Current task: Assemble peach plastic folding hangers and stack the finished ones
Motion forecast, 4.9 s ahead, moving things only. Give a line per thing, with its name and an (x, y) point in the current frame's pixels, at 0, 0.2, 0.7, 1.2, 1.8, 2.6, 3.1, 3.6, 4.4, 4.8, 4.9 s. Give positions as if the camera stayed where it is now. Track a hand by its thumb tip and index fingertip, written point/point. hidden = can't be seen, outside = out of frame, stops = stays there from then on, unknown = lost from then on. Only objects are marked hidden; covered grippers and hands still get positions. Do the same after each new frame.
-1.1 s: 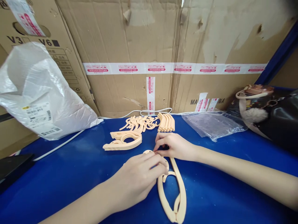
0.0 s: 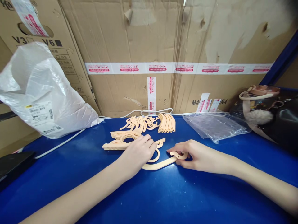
peach folding hanger: (151, 157) (153, 156) (159, 159) (162, 151) (163, 149) (163, 151) (163, 152) (163, 155) (161, 167) (160, 165) (161, 162)
small peach hanger clip: (180, 155) (171, 143) (173, 140) (173, 146) (178, 146) (180, 149) (181, 151) (184, 152) (185, 178) (175, 172) (173, 170)
left hand: (153, 148)/(153, 149) (152, 149)/(155, 147) (170, 168)/(167, 163) (166, 156)/(165, 160) (165, 156)/(164, 160) (165, 157)/(170, 157) (164, 158)/(170, 158) (163, 155)/(162, 161) (157, 153)/(159, 149) (159, 156)/(159, 151) (158, 152)/(161, 152)
right hand: (175, 160)/(169, 156) (175, 144)/(170, 149) (174, 142)/(168, 142) (174, 143)/(179, 154) (172, 151)/(178, 155) (174, 152)/(181, 152) (174, 154)/(180, 156) (177, 159)/(179, 157) (179, 187)/(182, 184) (181, 174)/(170, 177) (182, 165)/(172, 170)

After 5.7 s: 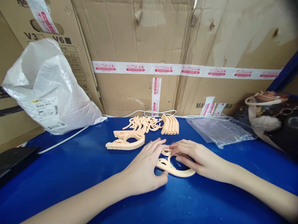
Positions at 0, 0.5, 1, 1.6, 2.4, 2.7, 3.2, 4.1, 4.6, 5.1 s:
peach folding hanger: (173, 163) (169, 155) (167, 155) (136, 130) (130, 137) (130, 137) (130, 137) (126, 139) stops
small peach hanger clip: (163, 162) (162, 159) (157, 161) hidden hidden hidden hidden hidden hidden hidden
left hand: (164, 170)/(171, 150) (164, 168)/(169, 145) (160, 170)/(164, 144) (129, 140)/(134, 122) (124, 139)/(131, 127) (123, 139)/(130, 127) (125, 142)/(129, 128) (118, 132)/(120, 131) stops
right hand: (177, 158)/(171, 158) (180, 148)/(182, 154) (179, 152)/(186, 157) (176, 170)/(165, 150) unknown

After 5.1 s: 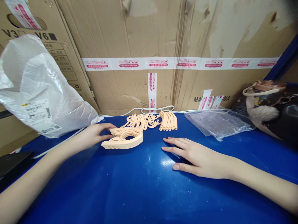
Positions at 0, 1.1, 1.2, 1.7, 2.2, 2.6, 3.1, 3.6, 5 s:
curved peach hanger arm: hidden hidden hidden (175, 120) (175, 120) (178, 119) (165, 162) (171, 166) (173, 170)
curved peach hanger arm: hidden hidden hidden (172, 120) (172, 120) (175, 119) (164, 157) (169, 161) (170, 165)
left hand: (115, 134)/(118, 131) (117, 126)/(124, 118) (134, 142)/(143, 130) (156, 177)/(166, 161) (155, 176)/(162, 164) (167, 181)/(174, 166) (163, 170)/(166, 153) (155, 169)/(160, 167) (158, 172)/(153, 170)

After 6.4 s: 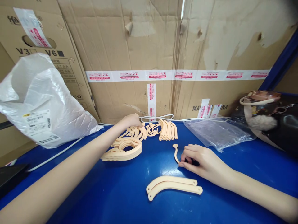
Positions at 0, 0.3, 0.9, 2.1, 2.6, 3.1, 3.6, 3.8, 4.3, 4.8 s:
peach hanger hook: (176, 156) (176, 156) (177, 157) (178, 160) (176, 151) hidden hidden hidden (177, 156) (182, 154)
small peach hanger clip: hidden hidden (142, 120) (160, 154) (160, 153) (159, 152) (160, 151) (159, 151) (156, 152) (156, 152)
small peach hanger clip: hidden hidden (141, 124) (159, 157) (158, 156) (157, 155) (158, 155) (158, 156) (154, 156) (154, 156)
left hand: (142, 126)/(139, 124) (142, 125)/(140, 123) (145, 119)/(143, 118) (167, 185)/(163, 161) (165, 191)/(163, 164) (165, 192)/(162, 163) (164, 195)/(160, 160) (164, 196)/(161, 161) (160, 189)/(158, 182) (159, 183)/(154, 183)
right hand: (179, 163)/(184, 164) (181, 160)/(182, 164) (181, 160)/(182, 163) (164, 151)/(163, 149) (164, 154)/(164, 149) (169, 152)/(168, 154) (170, 151)/(169, 155) (170, 151)/(169, 154) (179, 148)/(174, 148) (179, 146)/(180, 148)

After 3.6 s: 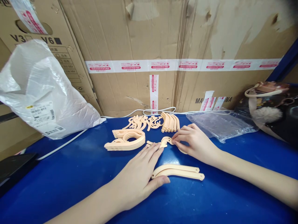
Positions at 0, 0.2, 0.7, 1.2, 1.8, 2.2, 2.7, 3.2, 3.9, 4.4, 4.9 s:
curved peach hanger arm: (178, 173) (178, 173) (178, 173) (178, 173) (178, 173) (179, 168) (176, 172) (151, 162) (153, 159) (160, 157) (160, 160)
peach hanger hook: hidden hidden (180, 146) (185, 144) (173, 142) (173, 141) (173, 141) (176, 144) (175, 140) stops
left hand: (169, 180)/(164, 149) (168, 181)/(165, 150) (164, 175)/(163, 169) (163, 170)/(159, 170) (167, 171)/(159, 168) (166, 175)/(164, 174) (166, 154)/(161, 160) (162, 159)/(153, 168) (159, 160)/(155, 167) (161, 160)/(165, 159) (163, 164)/(169, 159)
right hand: (173, 141)/(172, 145) (174, 141)/(172, 144) (182, 139)/(177, 139) (182, 136)/(183, 139) (172, 149)/(172, 152) (171, 149)/(170, 152) (170, 149)/(170, 151) (172, 153)/(169, 153) (173, 146)/(171, 145) (174, 143)/(167, 132) (174, 145)/(165, 135)

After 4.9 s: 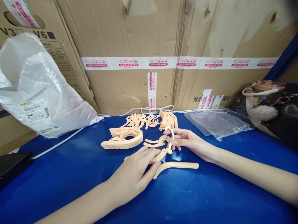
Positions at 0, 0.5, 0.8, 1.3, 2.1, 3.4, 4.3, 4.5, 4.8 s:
curved peach hanger arm: (156, 158) (157, 161) (158, 160) (158, 160) (158, 161) (161, 160) stops
left hand: (160, 162)/(166, 157) (160, 165)/(167, 158) (160, 166)/(166, 157) (160, 165)/(164, 155) (159, 165)/(165, 157) (155, 167)/(163, 157) stops
right hand: (171, 143)/(162, 133) (170, 145)/(167, 140) (170, 146)/(168, 141) (171, 145)/(172, 140) (170, 146)/(170, 141) (170, 143)/(163, 125) stops

